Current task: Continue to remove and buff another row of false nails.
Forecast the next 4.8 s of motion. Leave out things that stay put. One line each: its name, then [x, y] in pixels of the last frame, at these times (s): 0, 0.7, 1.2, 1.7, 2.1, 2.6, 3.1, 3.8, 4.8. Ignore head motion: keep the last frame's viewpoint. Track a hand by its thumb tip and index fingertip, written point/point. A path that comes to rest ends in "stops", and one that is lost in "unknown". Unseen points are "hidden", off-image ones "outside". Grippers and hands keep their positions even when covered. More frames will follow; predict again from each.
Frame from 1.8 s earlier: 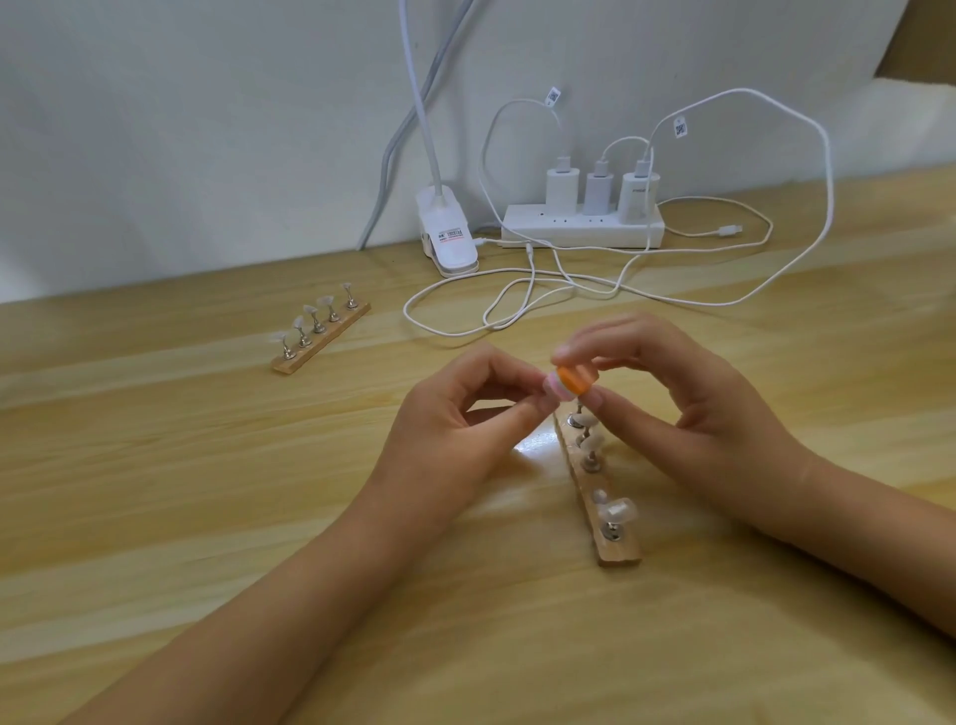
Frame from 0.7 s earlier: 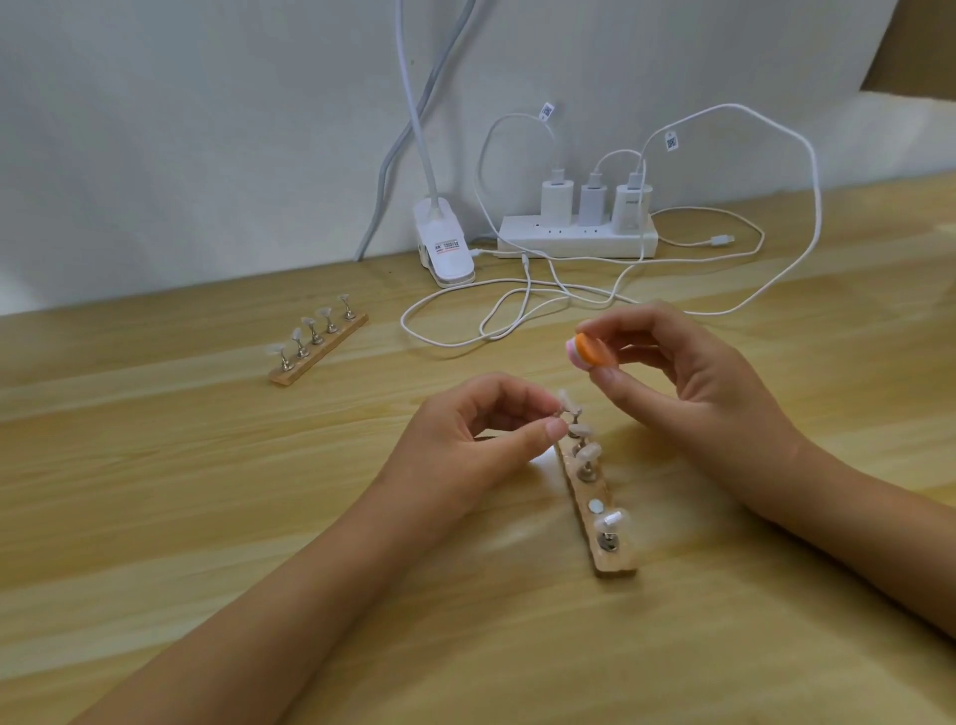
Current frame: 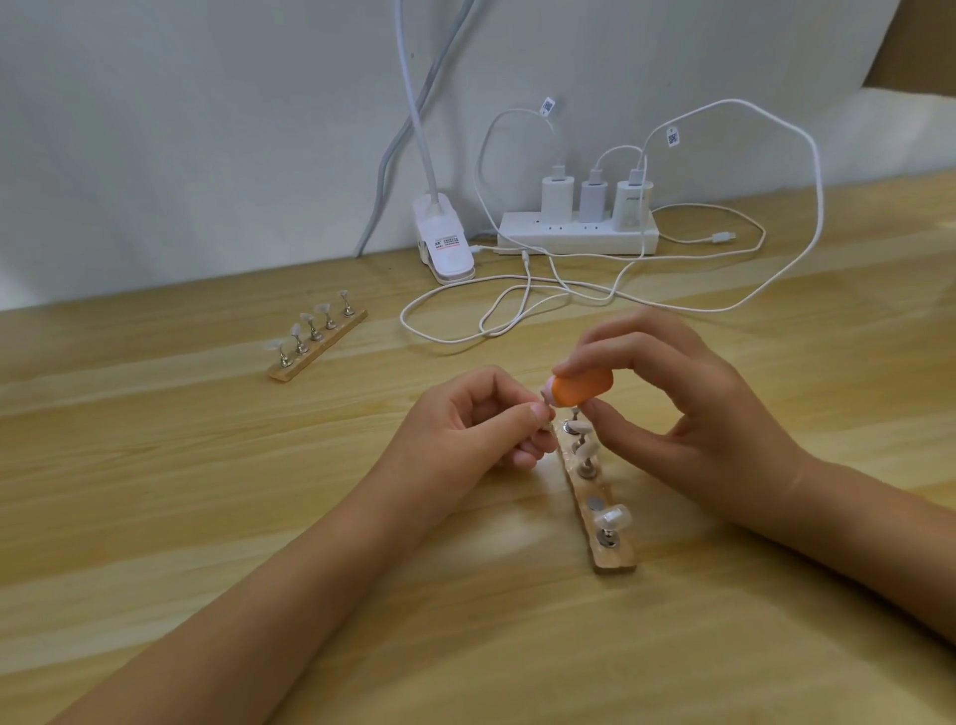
left hand: [544, 411]/[543, 422] [545, 408]/[540, 418] [541, 409]/[536, 420] [538, 410]/[536, 424] [538, 411]/[539, 426] [548, 412]/[544, 423] [548, 409]/[544, 411] [551, 405]/[557, 400] [545, 406]/[555, 397]

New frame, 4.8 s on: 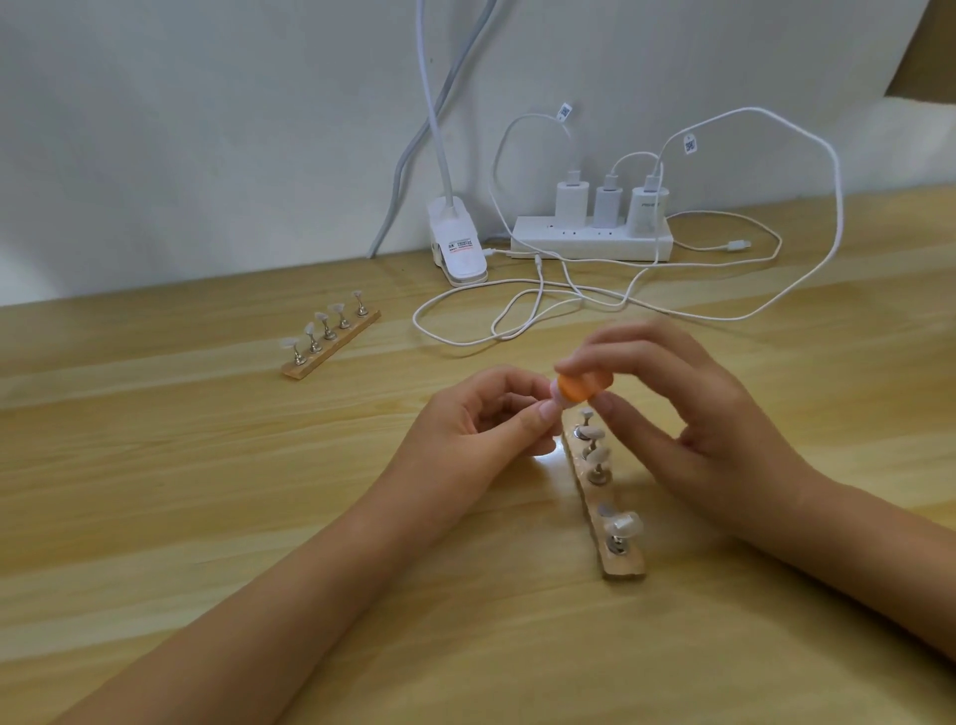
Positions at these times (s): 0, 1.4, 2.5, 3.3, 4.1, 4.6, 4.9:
orange and pink nail buffer: [580, 386] [599, 353] [611, 343] [627, 332] [574, 397] [571, 395] [564, 403]
false nail on metal stand: [556, 402] [614, 492] [626, 499] stops
false nail on metal stand: [621, 532] [621, 532] [638, 539] [579, 408] [558, 409] stops
left hand: [557, 411]/[567, 402] [613, 492]/[603, 491] [643, 557]/[640, 531] [582, 427]/[577, 418] [577, 408]/[571, 416] [573, 412]/[565, 419] [573, 411]/[563, 419]
right hand: [594, 390]/[566, 366] [600, 371]/[594, 341] [616, 350]/[603, 315] [647, 345]/[596, 297] [602, 396]/[554, 360] [603, 400]/[549, 362] [605, 405]/[547, 367]

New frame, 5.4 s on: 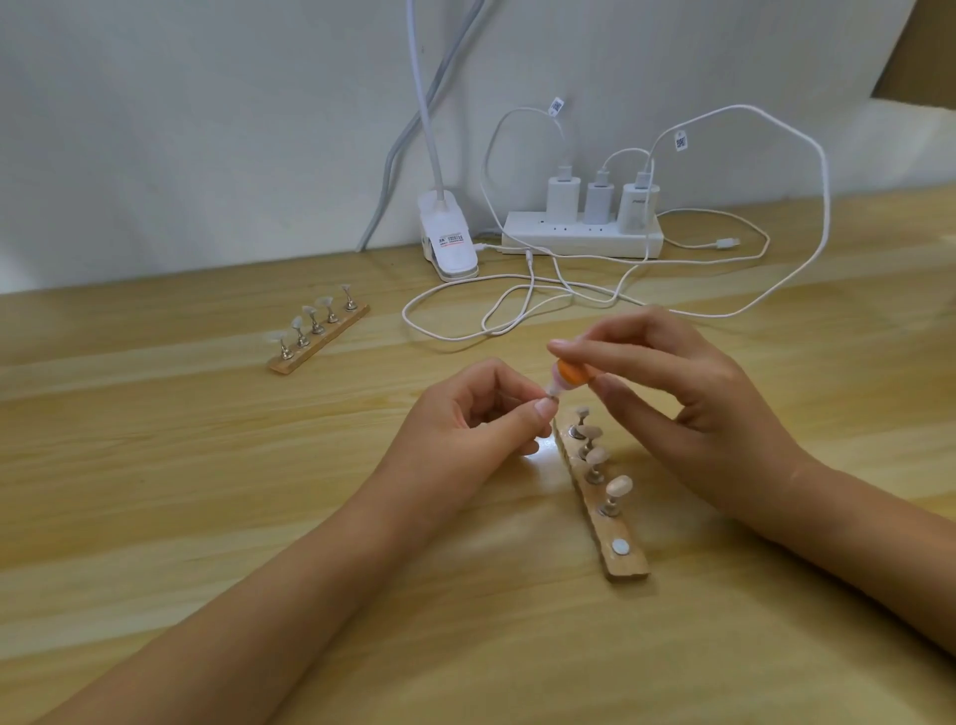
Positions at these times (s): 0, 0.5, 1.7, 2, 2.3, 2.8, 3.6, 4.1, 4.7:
orange and pink nail buffer: [571, 372] [574, 373] [593, 349] [579, 367] [580, 369] [576, 373] [571, 373] [562, 384] [565, 380]
right hand: [593, 377]/[555, 338] [585, 387]/[554, 339] [603, 365]/[574, 328] [600, 376]/[559, 340] [594, 381]/[563, 342] [606, 369]/[557, 345] [593, 384]/[557, 352] [582, 393]/[550, 362] [590, 388]/[547, 355]

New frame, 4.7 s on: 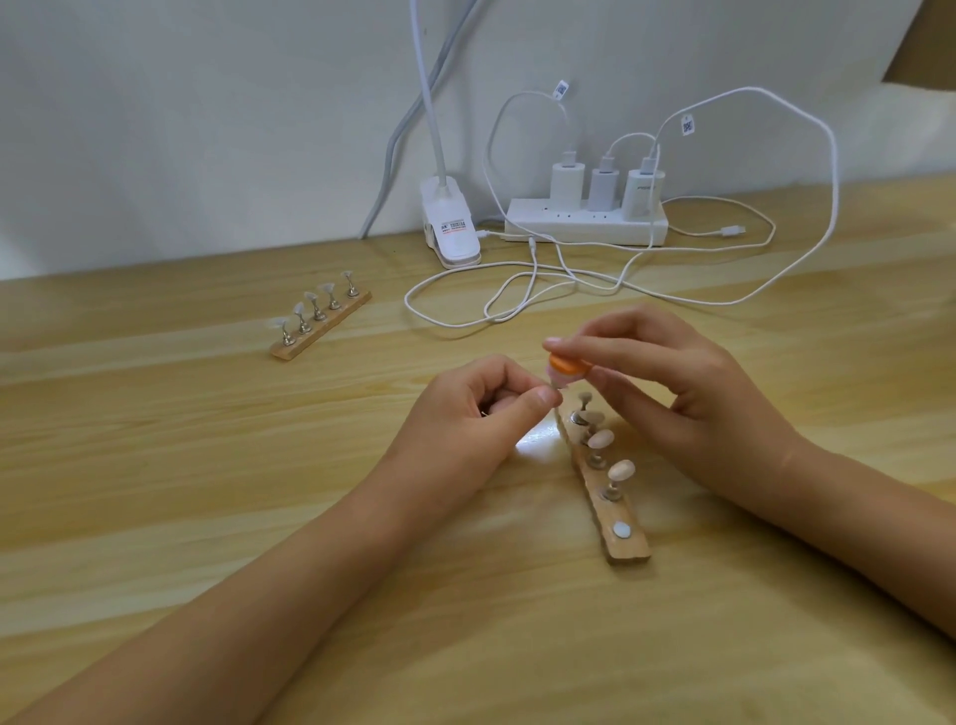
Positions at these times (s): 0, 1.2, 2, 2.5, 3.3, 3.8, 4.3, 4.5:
orange and pink nail buffer: [568, 366] [579, 356] [564, 380] [572, 360] [569, 359] [571, 353] [575, 350] [579, 349]
false nail on metal stand: [557, 386] [556, 371] [547, 389] [561, 377] [560, 374] [552, 365] stops
left hand: [552, 389]/[546, 412] [563, 387]/[551, 383] [567, 389]/[550, 390] [560, 391]/[552, 388] [567, 383]/[567, 378] [552, 383]/[552, 376] [550, 377]/[557, 369] [556, 373]/[556, 367]
right hand: [593, 374]/[550, 341] [588, 369]/[567, 329] [586, 379]/[556, 348] [586, 366]/[561, 334] [578, 368]/[557, 342] [578, 380]/[556, 337] [572, 374]/[570, 331] [573, 375]/[577, 326]

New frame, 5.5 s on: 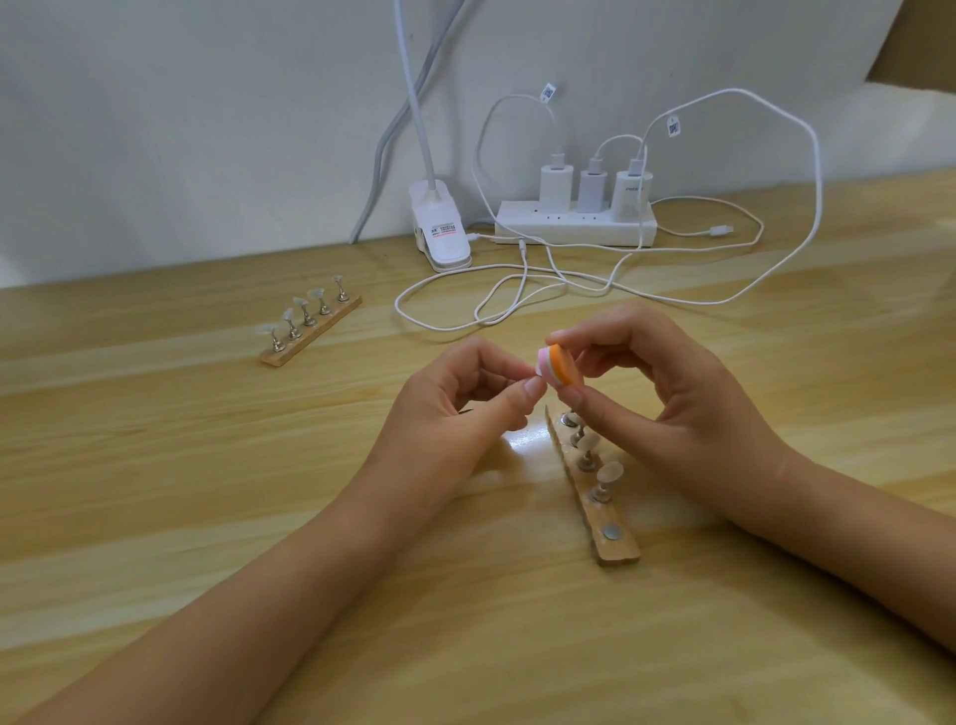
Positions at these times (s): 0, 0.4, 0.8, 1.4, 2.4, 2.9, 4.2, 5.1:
orange and pink nail buffer: [556, 365] [561, 366] [559, 367] [562, 378] [568, 351] [566, 358] [598, 310] [586, 324]
false nail on metal stand: [541, 372] [540, 369] [540, 370] [532, 381] [549, 371] [552, 375] [526, 425] [517, 420]
left hand: [544, 386]/[544, 386] [544, 383]/[536, 386] [545, 381]/[531, 385] [544, 384]/[535, 390] [551, 386]/[544, 386] [550, 387]/[545, 392] [515, 412]/[553, 374] [552, 429]/[510, 416]
right hand: [555, 384]/[551, 343] [554, 381]/[557, 347] [560, 390]/[554, 349] [559, 394]/[549, 354] [570, 370]/[562, 323] [569, 370]/[557, 325] [594, 322]/[589, 298] [585, 337]/[577, 308]

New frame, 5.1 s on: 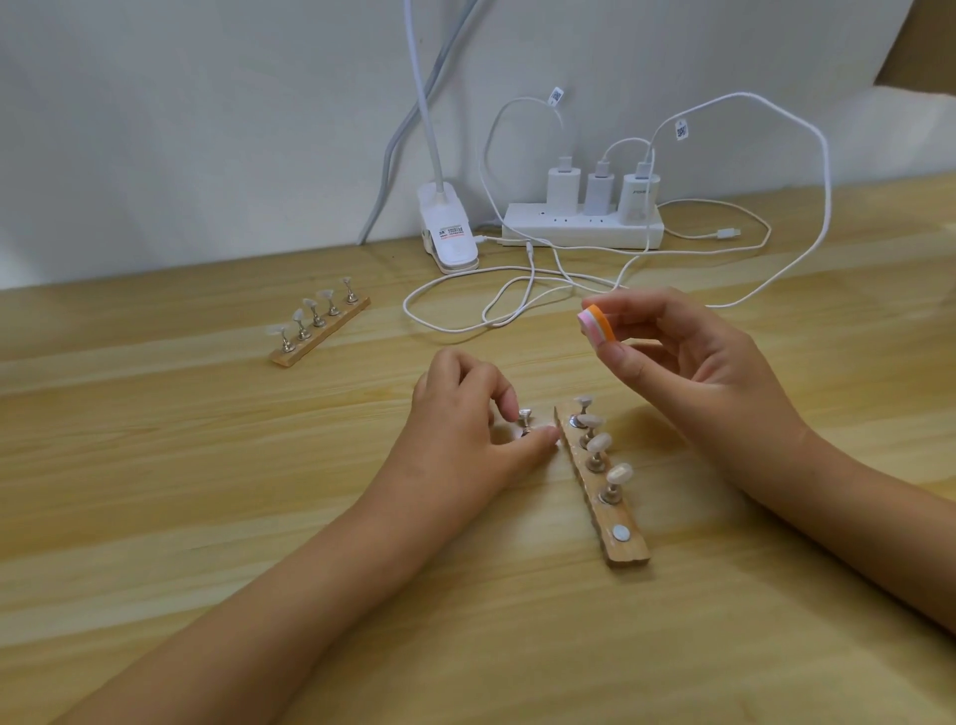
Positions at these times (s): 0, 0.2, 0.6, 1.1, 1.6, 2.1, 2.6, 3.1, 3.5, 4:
orange and pink nail buffer: [596, 326] [594, 328] [590, 332] [586, 343] [569, 372] [563, 374] [567, 365] [569, 366] [563, 373] [563, 385]
false nail on metal stand: [526, 422] [523, 418] [533, 426] [553, 375] [550, 381] [544, 380] [556, 387] [551, 379] [543, 374] [538, 390]
left hand: [560, 431]/[518, 417] [544, 424]/[521, 425] [538, 418]/[533, 396] [554, 390]/[555, 381] [564, 394]/[554, 391] [556, 394]/[549, 392] [563, 403]/[558, 402] [557, 395]/[556, 393] [550, 386]/[544, 390] [552, 391]/[544, 389]
right hand: [594, 339]/[587, 310] [593, 340]/[582, 312] [590, 345]/[576, 316] [585, 360]/[574, 325] [571, 392]/[553, 353] [564, 388]/[553, 355] [568, 381]/[548, 343] [571, 382]/[553, 345] [564, 390]/[553, 356] [569, 399]/[551, 367]

